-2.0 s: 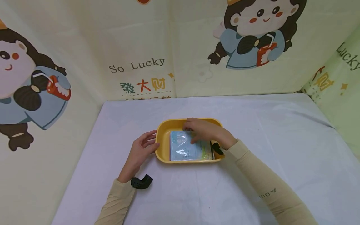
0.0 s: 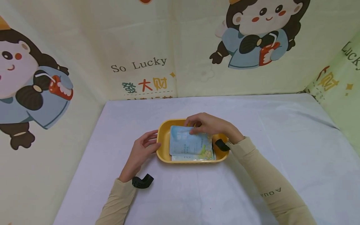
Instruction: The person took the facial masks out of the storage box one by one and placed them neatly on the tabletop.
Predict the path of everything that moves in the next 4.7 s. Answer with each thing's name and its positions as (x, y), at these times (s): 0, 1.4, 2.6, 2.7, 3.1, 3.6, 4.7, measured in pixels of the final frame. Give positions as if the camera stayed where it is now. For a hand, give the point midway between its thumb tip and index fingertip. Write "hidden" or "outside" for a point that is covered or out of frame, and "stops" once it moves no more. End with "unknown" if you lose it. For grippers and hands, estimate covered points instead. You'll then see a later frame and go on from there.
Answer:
light blue facial mask packet: (191, 141) (205, 127) (227, 119) (229, 119) (236, 118) (244, 120) (246, 127)
right hand: (187, 133) (204, 117) (228, 109) (230, 109) (239, 107) (248, 109) (245, 115)

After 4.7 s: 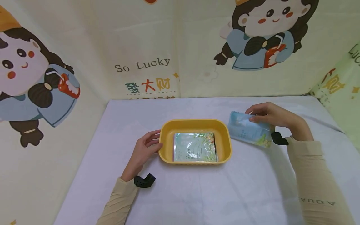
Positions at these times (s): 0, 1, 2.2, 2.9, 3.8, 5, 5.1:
light blue facial mask packet: (250, 129) (241, 128) (241, 131) stops
right hand: (249, 118) (237, 116) (231, 118) (219, 123) (203, 135) (200, 143) (200, 143)

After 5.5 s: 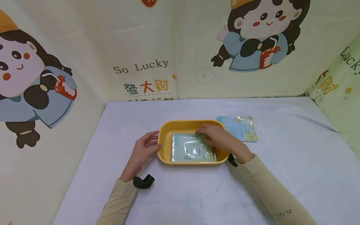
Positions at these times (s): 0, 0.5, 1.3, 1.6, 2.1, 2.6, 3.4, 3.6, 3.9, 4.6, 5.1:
green facial mask packet: (193, 148) (193, 147) (198, 142) (202, 137) (214, 133) (226, 129) (243, 126) (248, 125) (253, 124) (264, 126) (269, 127)
right hand: (199, 139) (200, 136) (208, 129) (213, 124) (225, 120) (239, 115) (256, 112) (260, 111) (266, 110) (277, 112) (279, 113)

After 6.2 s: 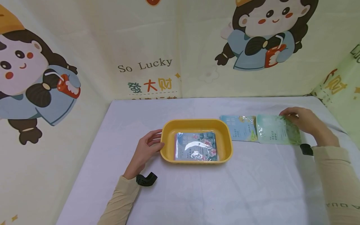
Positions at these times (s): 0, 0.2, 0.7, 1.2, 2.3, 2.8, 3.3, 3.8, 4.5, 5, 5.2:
right hand: (287, 117) (285, 117) (283, 117) (278, 116) (250, 120) (239, 123) (227, 127) (218, 130) (207, 136) (203, 139) (202, 140)

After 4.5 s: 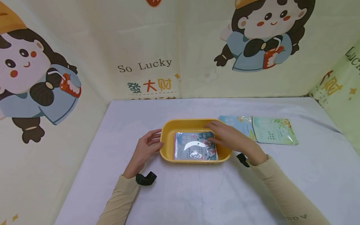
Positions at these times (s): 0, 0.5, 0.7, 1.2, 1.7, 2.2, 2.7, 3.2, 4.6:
blue and pink floral facial mask packet: (196, 146) (196, 146) (196, 146) (196, 147) (196, 146) (196, 147) (196, 146) (196, 146) (207, 135)
right hand: (206, 136) (202, 139) (201, 140) (201, 142) (202, 140) (203, 139) (204, 137) (206, 135) (220, 125)

